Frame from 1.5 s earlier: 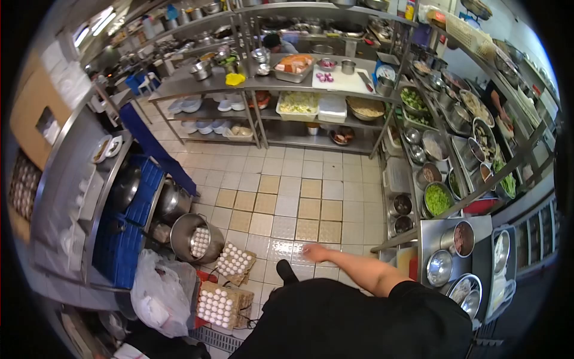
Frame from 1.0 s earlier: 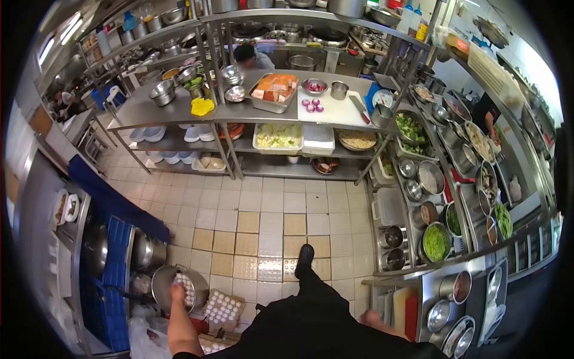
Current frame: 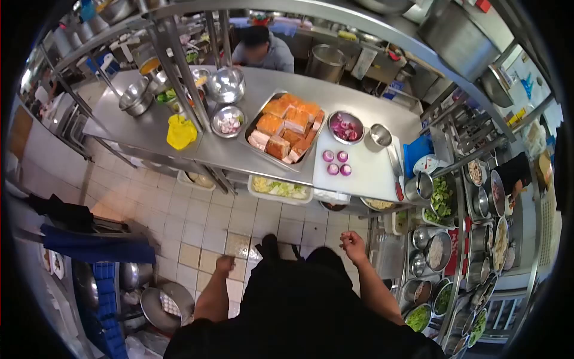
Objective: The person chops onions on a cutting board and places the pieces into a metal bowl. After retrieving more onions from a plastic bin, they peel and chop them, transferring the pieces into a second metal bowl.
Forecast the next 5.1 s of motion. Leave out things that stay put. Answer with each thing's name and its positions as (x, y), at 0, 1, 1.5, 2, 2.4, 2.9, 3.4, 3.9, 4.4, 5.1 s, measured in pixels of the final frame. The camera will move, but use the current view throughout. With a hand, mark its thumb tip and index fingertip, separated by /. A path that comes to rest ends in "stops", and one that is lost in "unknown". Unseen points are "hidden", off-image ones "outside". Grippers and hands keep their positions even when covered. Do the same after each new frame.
cleaver with red handle: (396, 171) (396, 171) (397, 185) (387, 186) (385, 187) (379, 183) (374, 183) (374, 180) (368, 179) (390, 189)
peeled red onion: (345, 170) (345, 170) (345, 170) (346, 171) (365, 172) (370, 172) (368, 173) (367, 172) (367, 173) (359, 171)
left hand: (234, 254)/(235, 253) (338, 189)/(334, 182) (339, 183)/(339, 176) (342, 169)/(344, 163) (364, 176)/(363, 164) (369, 176)/(371, 165) (368, 175)/(369, 167) (367, 174)/(369, 167) (366, 175)/(369, 168) (364, 174)/(360, 165)
right hand: (344, 233)/(343, 233) (394, 191)/(400, 182) (393, 202)/(396, 200) (387, 199)/(386, 202) (390, 200)/(391, 201) (390, 199)/(392, 195) (386, 201)/(387, 197) (388, 195)/(387, 191) (380, 195)/(379, 189) (394, 202)/(395, 201)

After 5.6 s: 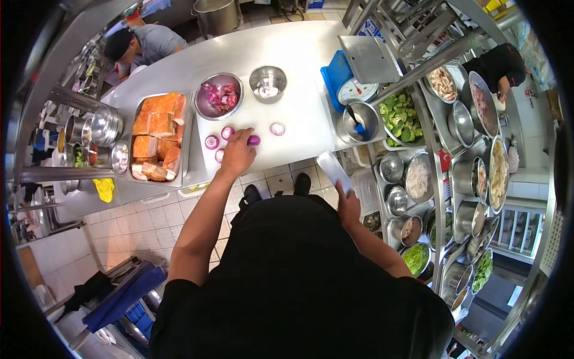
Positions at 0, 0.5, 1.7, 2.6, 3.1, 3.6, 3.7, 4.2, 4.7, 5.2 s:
cleaver with red handle: (335, 174) (296, 154) (269, 154) (285, 155) (280, 153) (275, 151) stops
left hand: (254, 146)/(252, 129) (259, 151)/(254, 139) (255, 150)/(254, 142) (254, 150)/(262, 133) (264, 152)/(261, 138) (264, 151)/(259, 140) (263, 151)/(259, 140) (263, 151)/(260, 139) (264, 151)/(262, 138) (265, 150)/(265, 138)
right hand: (343, 196)/(337, 179) (311, 176)/(314, 173) (291, 173)/(291, 167) (299, 174)/(303, 170) (292, 174)/(296, 170) (288, 171)/(292, 168) stops

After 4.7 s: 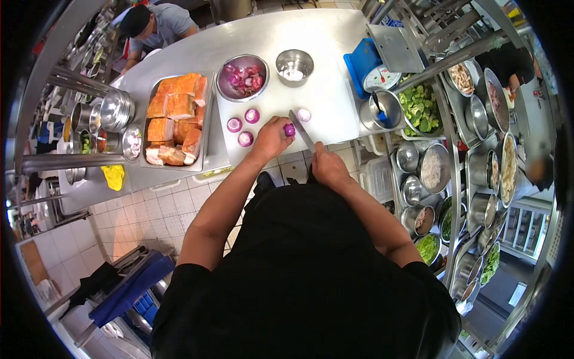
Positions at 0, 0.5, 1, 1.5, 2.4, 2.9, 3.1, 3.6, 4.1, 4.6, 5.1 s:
cleaver with red handle: (302, 132) (302, 132) (301, 128) (298, 131) (294, 128) (296, 125) (304, 121) (355, 141) (370, 146) (329, 143) (308, 135)
peeled red onion: (289, 130) (290, 130) (290, 129) (290, 130) (289, 129) (290, 127) (291, 128) (285, 102) (299, 69) (292, 123) (290, 127)
left hand: (290, 134)/(289, 121) (292, 134)/(292, 121) (290, 132)/(288, 121) (291, 131)/(289, 122) (288, 132)/(289, 122) (291, 133)/(285, 116) (295, 132)/(287, 112) (296, 106)/(288, 94) (309, 104)/(312, 93) (289, 126)/(291, 116) (292, 129)/(290, 122)
right hand: (316, 153)/(319, 149) (315, 152)/(319, 148) (315, 152)/(319, 148) (312, 156)/(316, 151) (307, 154)/(308, 147) (311, 152)/(313, 144) (317, 149)/(321, 141) (355, 162)/(360, 161) (368, 166)/(372, 165) (341, 163)/(344, 160) (326, 156)/(329, 152)

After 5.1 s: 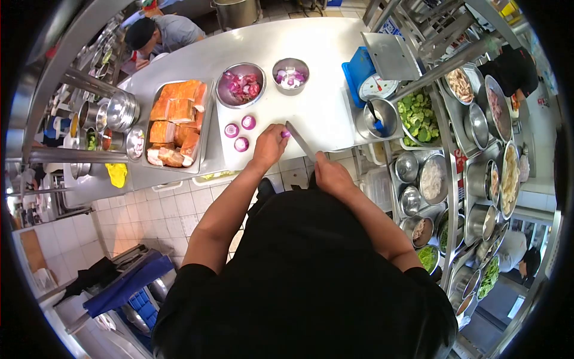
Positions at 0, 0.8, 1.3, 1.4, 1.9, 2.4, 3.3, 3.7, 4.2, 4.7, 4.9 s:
cleaver with red handle: (300, 143) (299, 142) (300, 139) (309, 137) (304, 140) (299, 137) (308, 132) (307, 140) (350, 116) (338, 145) (318, 139)
peeled red onion: (284, 134) (287, 131) (286, 133) (287, 132) (292, 133) (291, 134) (292, 132) (293, 129) (292, 76) hidden hidden
peeled red onion: (248, 122) (248, 122) (248, 122) (248, 122) (248, 122) (248, 122) (248, 122) (248, 122) (248, 122) (252, 122) (284, 127)
left hand: (286, 136)/(285, 129) (286, 135)/(285, 129) (287, 137)/(283, 126) (285, 136)/(287, 124) (291, 139)/(291, 128) (292, 138)/(289, 129) (294, 137)/(288, 126) (299, 132)/(292, 119) (273, 79)/(266, 68) (256, 126)/(249, 113) (286, 133)/(281, 114)
right hand: (318, 163)/(321, 159) (317, 164)/(317, 159) (321, 163)/(320, 157) (325, 162)/(326, 157) (317, 161)/(320, 157) (316, 160)/(319, 155) (319, 158)/(324, 152) (316, 156)/(321, 155) (350, 135)/(350, 137) (344, 165)/(346, 165) (330, 161)/(334, 157)

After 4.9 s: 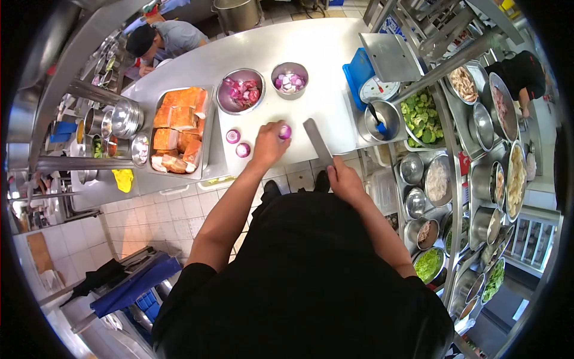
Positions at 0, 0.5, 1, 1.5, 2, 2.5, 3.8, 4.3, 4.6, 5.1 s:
cleaver with red handle: (318, 144) (305, 141) (298, 140) (292, 133) (304, 125) (306, 144) (311, 141) (307, 143) (307, 142) (301, 143)
peeled red onion: (284, 132) (291, 137) (292, 138) (293, 137) (296, 133) (292, 137) stops
left hand: (287, 138)/(281, 120) (292, 144)/(291, 128) (292, 143)/(292, 132) (292, 142)/(291, 132) (295, 138)/(294, 125) (293, 142)/(292, 131) (289, 142)/(291, 130) (295, 144)/(294, 130) (293, 143)/(291, 132) (292, 142)/(291, 135)
right hand: (331, 166)/(335, 162) (319, 163)/(324, 160) (316, 164)/(317, 158) (311, 156)/(311, 148) (316, 145)/(320, 141) (325, 167)/(327, 162) (325, 169)/(328, 164) (319, 167)/(323, 162) (321, 165)/(326, 161) (317, 167)/(319, 162)

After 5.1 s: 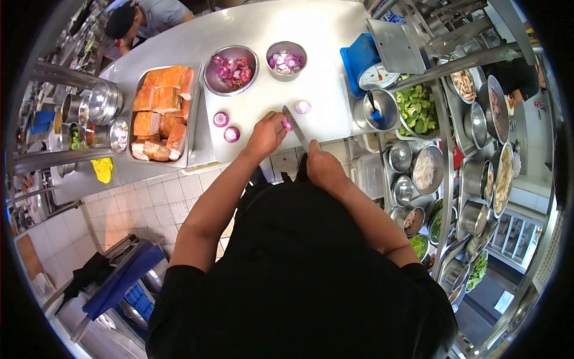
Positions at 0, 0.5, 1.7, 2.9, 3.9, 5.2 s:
cleaver with red handle: (296, 128) (290, 121) (300, 141) (328, 117) (297, 138) (310, 129)
peeled red onion: (286, 125) (286, 124) (283, 119) (292, 114) (280, 127) (282, 126)
left hand: (286, 127)/(285, 120) (287, 127)/(283, 117) (288, 124)/(285, 111) (288, 120)/(293, 109) (281, 130)/(280, 122) (280, 130)/(280, 116)
right hand: (312, 155)/(314, 149) (304, 148)/(308, 143) (309, 157)/(310, 160) (339, 138)/(343, 136) (316, 160)/(319, 155) (323, 155)/(327, 151)

